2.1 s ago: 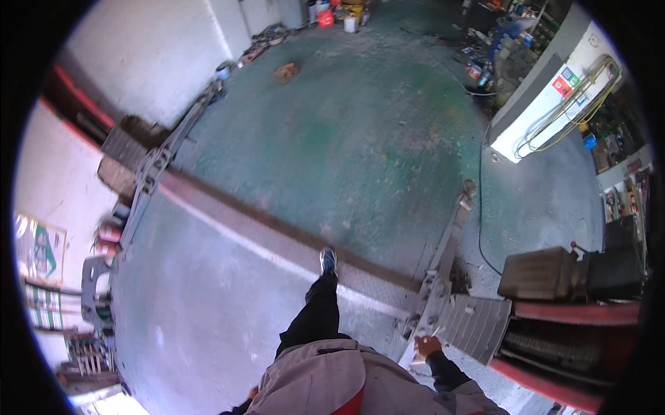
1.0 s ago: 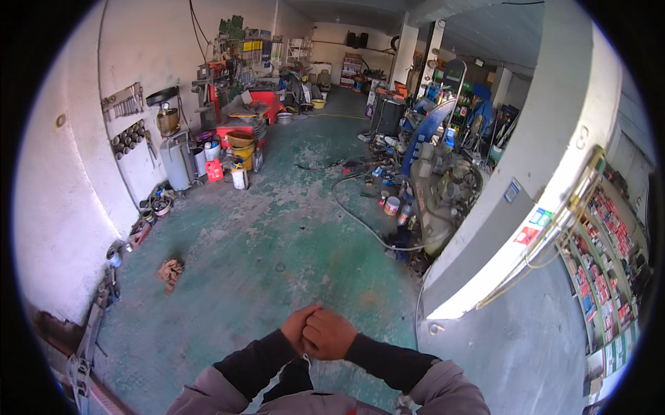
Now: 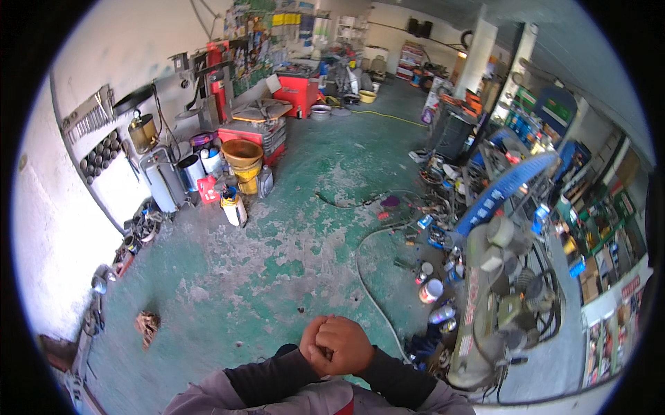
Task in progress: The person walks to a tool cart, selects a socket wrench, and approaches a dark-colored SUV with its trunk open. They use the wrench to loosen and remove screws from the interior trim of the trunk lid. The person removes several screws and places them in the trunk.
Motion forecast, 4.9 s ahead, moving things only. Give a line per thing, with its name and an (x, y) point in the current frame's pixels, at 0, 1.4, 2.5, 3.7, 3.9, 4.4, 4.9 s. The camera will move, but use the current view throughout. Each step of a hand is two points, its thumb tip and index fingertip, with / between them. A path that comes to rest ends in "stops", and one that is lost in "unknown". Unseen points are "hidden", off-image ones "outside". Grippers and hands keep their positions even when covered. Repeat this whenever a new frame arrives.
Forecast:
ratchet wrench with orange and black handle: hidden hidden hidden (450, 103) (449, 104) (440, 92) (443, 91)
left hand: (321, 329)/(336, 325) (365, 110)/(368, 114) (394, 86)/(398, 89) (424, 84)/(424, 85) (430, 86)/(430, 87) (443, 92)/(442, 93) (446, 93)/(444, 93)
right hand: (312, 349)/(329, 347) (364, 104)/(365, 107) (392, 85)/(393, 86) (447, 102)/(449, 104) (446, 103)/(449, 106) (439, 91)/(439, 92) (444, 91)/(442, 92)

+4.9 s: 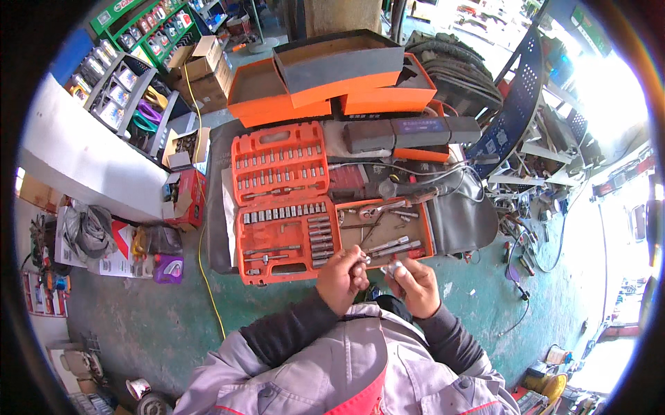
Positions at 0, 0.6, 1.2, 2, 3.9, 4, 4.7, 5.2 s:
ratchet wrench with orange and black handle: (398, 274) (333, 225) (295, 191) (290, 185) (324, 253) (330, 252) (396, 230) (375, 278)
steel extension bar: (268, 193) (268, 193) (261, 195) (267, 194) (257, 232) (254, 229) (239, 232) (277, 256)
steel socket: (365, 259) (298, 260) hidden hidden (293, 238) (293, 231) (261, 222) (306, 251)
left hand: (355, 247)/(362, 259) (288, 253)/(295, 254) (255, 218)/(245, 199) (260, 211)/(257, 202) (239, 222)/(242, 226) (232, 222)/(236, 225) (212, 233)/(219, 241) (250, 250)/(257, 257)
right hand: (395, 267)/(389, 278) (323, 233)/(329, 217) (282, 201)/(292, 201) (273, 186)/(288, 190) (299, 239)/(310, 249) (313, 235)/(320, 247) (389, 231)/(399, 210) (375, 256)/(366, 271)

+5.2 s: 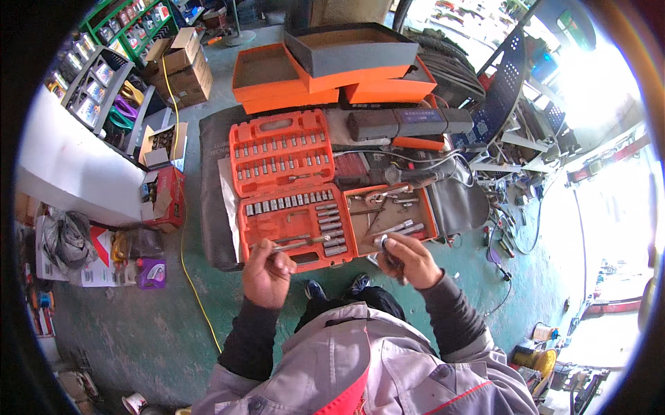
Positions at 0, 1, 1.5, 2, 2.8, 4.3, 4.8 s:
ratchet wrench with orange and black handle: (392, 259) (506, 345) (533, 342) (551, 314) (560, 285) (594, 260) (599, 273)
steel extension bar: (290, 246) (501, 318) (535, 314) (551, 301) (557, 273) (591, 259) (600, 276)
steel socket: (321, 239) (511, 326) (534, 329) (554, 294) (557, 265) (593, 255) (602, 276)
left hand: (262, 242)/(271, 249) (502, 311)/(498, 312) (532, 304)/(531, 306) (548, 302)/(548, 310) (556, 278)/(556, 280) (587, 260)/(585, 262) (597, 277)/(595, 278)
right hand: (391, 238)/(382, 253) (520, 331)/(506, 318) (542, 336)/(536, 324) (551, 317)/(552, 305) (560, 287)/(561, 273) (594, 267)/(592, 265) (600, 274)/(596, 278)

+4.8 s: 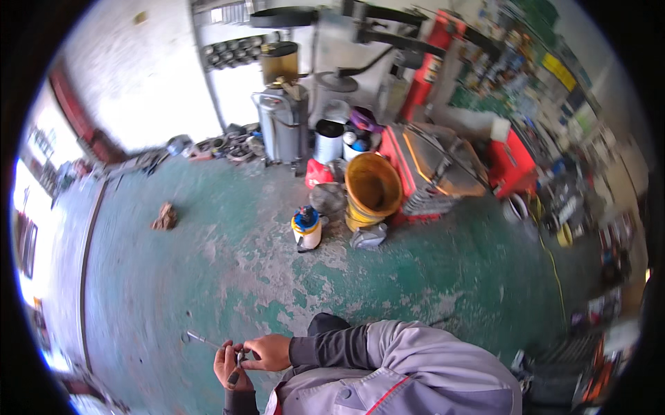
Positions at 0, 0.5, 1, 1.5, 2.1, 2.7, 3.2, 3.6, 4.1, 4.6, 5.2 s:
ratchet wrench with orange and black handle: (236, 369) (249, 259) (154, 227) (79, 237) (58, 244) (44, 234) (34, 240) (27, 241) (26, 239) hidden hidden
steel extension bar: (211, 343) (212, 254) (126, 231) (74, 255) (53, 259) (41, 247) (32, 252) hidden hidden hidden hidden
steel socket: (192, 335) (198, 235) (117, 223) (68, 256) (50, 264) (39, 249) (30, 256) hidden hidden hidden hidden
left hand: (229, 348)/(231, 343) (220, 262)/(227, 258) (131, 231)/(138, 229) (78, 252)/(83, 252) (54, 257)/(57, 253) (42, 244)/(44, 241) (32, 250)/(33, 247) unknown
right hand: (247, 370)/(243, 350) (228, 261)/(228, 284) (138, 238)/(141, 247) (77, 249)/(79, 255) (57, 251)/(58, 256) (43, 242)/(44, 246) (33, 247)/(35, 250) unknown

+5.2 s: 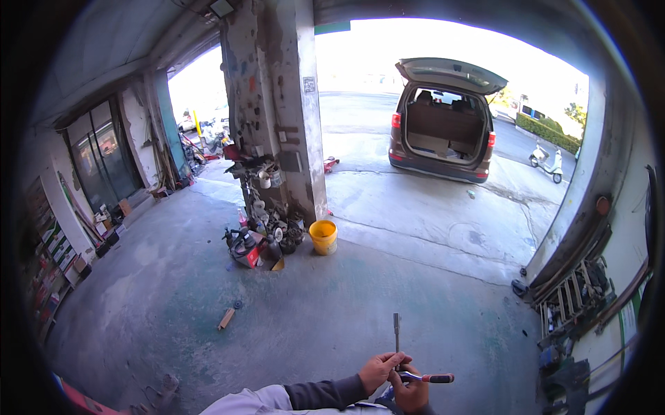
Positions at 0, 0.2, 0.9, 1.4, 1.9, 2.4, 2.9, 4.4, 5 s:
ratchet wrench with orange and black handle: (422, 378) (451, 304) (484, 206) (482, 173) (489, 159) (503, 147) (489, 132) (488, 88) (489, 88)
steel extension bar: (397, 342) (418, 286) (466, 195) (468, 166) (480, 152) (496, 141) (481, 126) (487, 82) (486, 81)
steel socket: (396, 322) (411, 268) (464, 187) (464, 159) (477, 146) (495, 136) (478, 121) (489, 79) (488, 77)
left hand: (400, 353)/(410, 360) (420, 296)/(432, 304) (466, 202)/(472, 209) (468, 169)/(472, 174) (472, 156)/(474, 158) (484, 151)/(486, 153) (474, 144)/(476, 145) (469, 150)/(468, 150) (469, 146)/(470, 145)
right hand: (391, 374)/(393, 371) (427, 309)/(421, 313) (468, 202)/(466, 204) (473, 168)/(470, 171) (482, 155)/(480, 157) (497, 143)/(494, 145) (483, 128)/(481, 130) (486, 83)/(486, 84) (487, 83)/(484, 82)

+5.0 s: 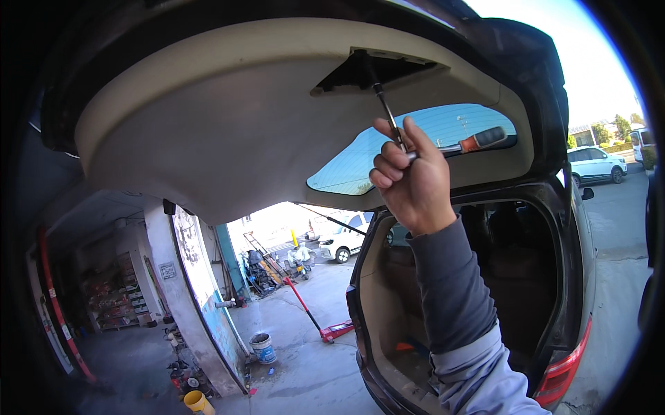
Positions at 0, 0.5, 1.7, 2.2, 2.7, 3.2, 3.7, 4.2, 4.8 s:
ratchet wrench with orange and black handle: (457, 147) (453, 150) (378, 185) (358, 177) (358, 180) (337, 187) (316, 169) (328, 180) (323, 170)
steel extension bar: (390, 116) (388, 115) (339, 128) (322, 123) (319, 118) (331, 113) (343, 89) (343, 67) (343, 68)
steel socket: (374, 80) (375, 81) (340, 86) (328, 87) (327, 86) (345, 78) (360, 54) (353, 41) (355, 42)
left hand: outside outside outside outside outside outside outside outside (372, 86)/(291, 90)
right hand: (392, 130)/(388, 131) (395, 129)/(373, 132) (346, 146)/(324, 146) (330, 140)/(303, 145) (325, 134)/(297, 134) (335, 138)/(317, 141) (344, 117)/(338, 117) (340, 93)/(346, 68) (345, 90)/(337, 75)

